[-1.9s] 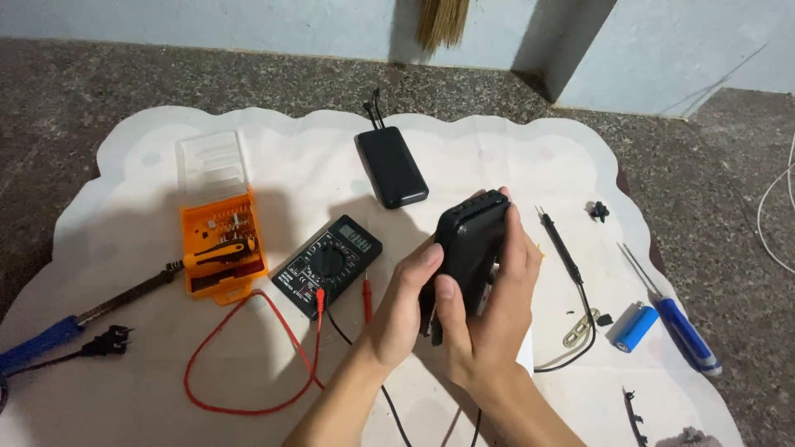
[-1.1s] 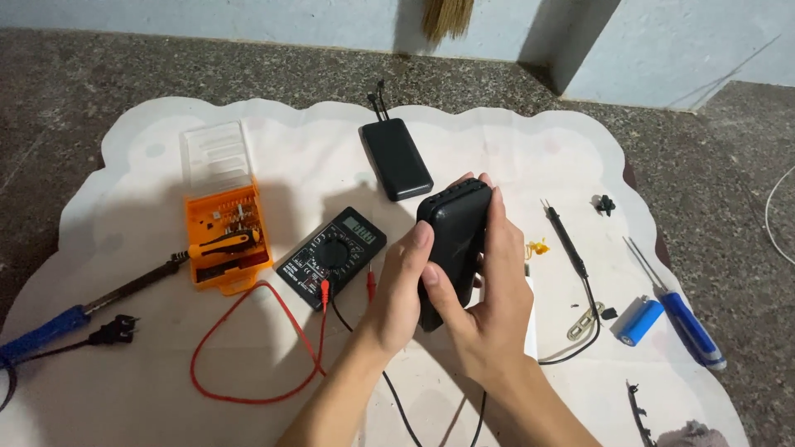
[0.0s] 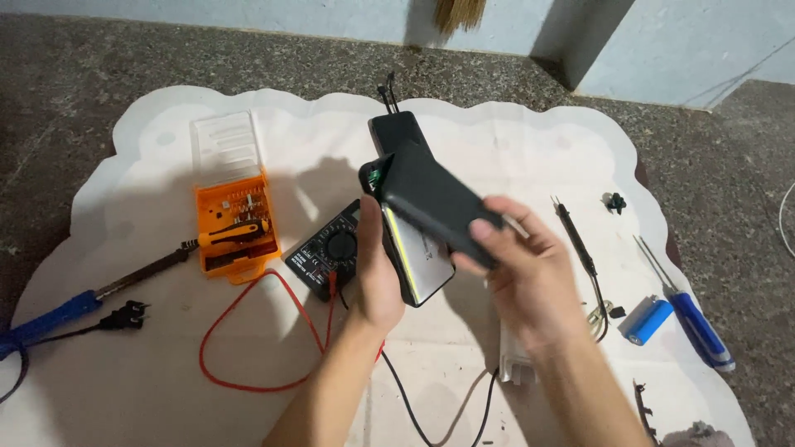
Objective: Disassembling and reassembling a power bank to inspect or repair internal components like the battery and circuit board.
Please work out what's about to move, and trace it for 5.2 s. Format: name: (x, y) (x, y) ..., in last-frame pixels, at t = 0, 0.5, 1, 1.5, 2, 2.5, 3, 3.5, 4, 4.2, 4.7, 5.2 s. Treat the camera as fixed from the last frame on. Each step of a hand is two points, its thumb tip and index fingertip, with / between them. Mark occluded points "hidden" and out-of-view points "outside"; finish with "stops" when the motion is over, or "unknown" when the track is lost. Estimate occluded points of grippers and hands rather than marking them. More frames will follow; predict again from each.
black power bank body with battery and circuit board: (414, 246) (394, 210) (404, 220) (399, 219) (407, 217) (408, 215) (409, 216) (411, 214) (412, 216) (445, 243) (502, 223) (506, 226)
black ribbed power bank cover: (439, 206) (421, 224) (422, 220) (425, 219) (425, 218) (427, 214) (429, 215) (429, 214) (424, 219) (455, 248) (498, 244) (504, 243)
left hand: (367, 200)/(436, 177) (417, 200)/(430, 184) (427, 212)/(444, 190) (412, 204)/(419, 153) (430, 208)/(428, 160) (431, 204)/(416, 148) (439, 207)/(422, 149) (439, 207)/(419, 149) (428, 215)/(431, 170) (453, 230)/(451, 209) (488, 241)/(489, 208) (493, 246)/(492, 214)
right hand: (474, 235)/(485, 207) (418, 276)/(459, 200) (416, 275)/(447, 202) (414, 275)/(453, 204) (417, 271)/(427, 212) (424, 269)/(427, 211) (429, 267)/(424, 221) (429, 267)/(426, 218) (424, 271)/(441, 205) (534, 202)/(515, 166) (530, 246)/(518, 202) (536, 242)/(523, 205)

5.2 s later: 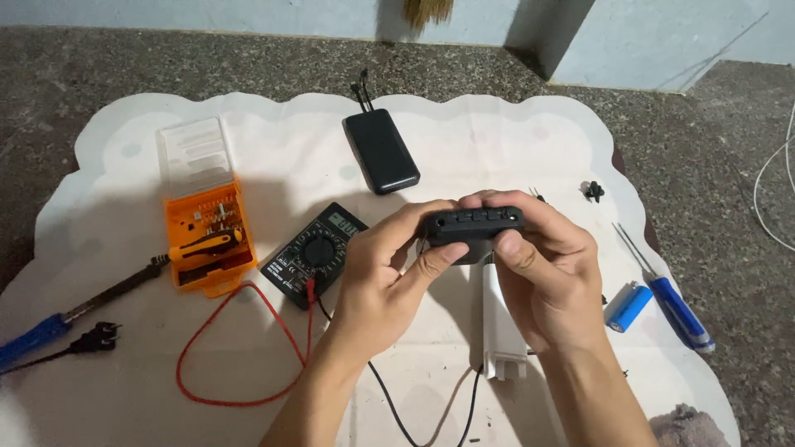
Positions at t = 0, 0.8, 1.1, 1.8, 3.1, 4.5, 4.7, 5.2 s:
black power bank body with battery and circuit board: (472, 225) (452, 245) (461, 250) (470, 243) (512, 210) (469, 232) stops
black ribbed power bank cover: (471, 242) (449, 263) (458, 268) (468, 261) (515, 221) (472, 240) stops
left hand: (459, 247)/(458, 213) (434, 224)/(420, 249) (442, 228)/(434, 239) (467, 240)/(454, 209) (474, 260)/(458, 210) (476, 250)/(464, 218) (475, 252)/(462, 219) (487, 260)/(467, 210)
right hand: (502, 241)/(488, 202) (492, 225)/(466, 201) (497, 227)/(483, 209) (497, 227)/(487, 209) (561, 198)/(551, 186) (497, 216)/(480, 187) (480, 239)/(468, 190) (507, 208)/(499, 192)

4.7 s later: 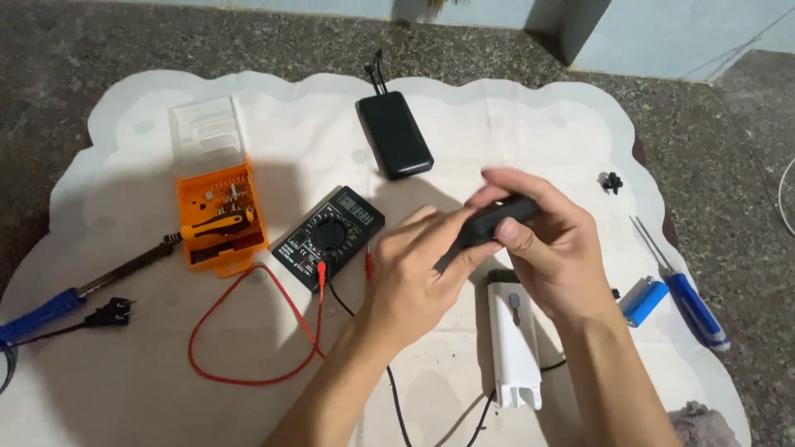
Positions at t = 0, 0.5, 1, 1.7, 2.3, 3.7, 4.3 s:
black power bank body with battery and circuit board: (488, 222) (483, 224) (490, 232) (498, 229) (548, 266) (532, 252) (570, 262)
black ribbed power bank cover: (492, 231) (490, 231) (496, 240) (505, 239) (553, 276) (537, 262) (582, 273)
left hand: (495, 242)/(482, 208) (507, 250)/(487, 199) (489, 240)/(473, 220) (495, 249)/(467, 251) (546, 303)/(522, 269) (527, 278)/(521, 241) (541, 294)/(557, 252)
right hand: (500, 229)/(488, 179) (528, 198)/(520, 181) (496, 205)/(490, 188) (549, 167)/(528, 199) (659, 158)/(625, 222) (617, 163)/(538, 211) (666, 165)/(610, 217)

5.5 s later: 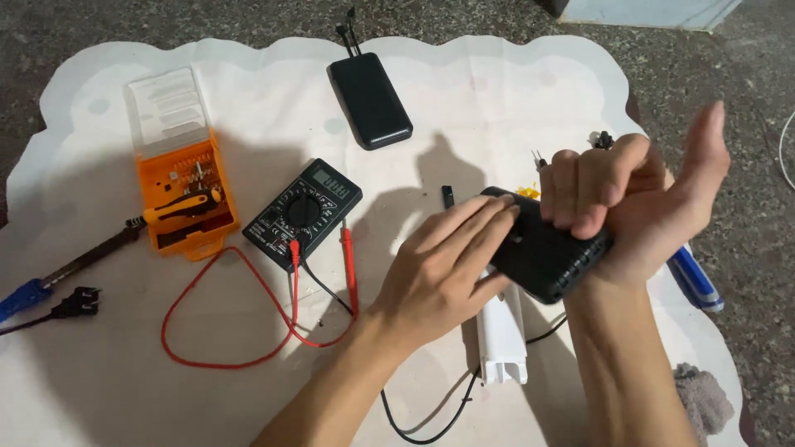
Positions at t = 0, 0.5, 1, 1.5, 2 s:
black power bank body with battery and circuit board: (544, 246) (515, 219) (493, 213) (493, 210) (511, 233)
black ribbed power bank cover: (548, 257) (514, 221) (490, 194) (490, 193) (507, 228)
left hand: (508, 251)/(511, 210) (448, 219)/(453, 173) (490, 224)/(471, 170) (493, 212)/(477, 238) (510, 257)/(508, 231)
right hand: (708, 117)/(601, 199) (686, 108)/(589, 138) (579, 119)/(533, 179) (563, 117)/(521, 166) (610, 114)/(553, 160)

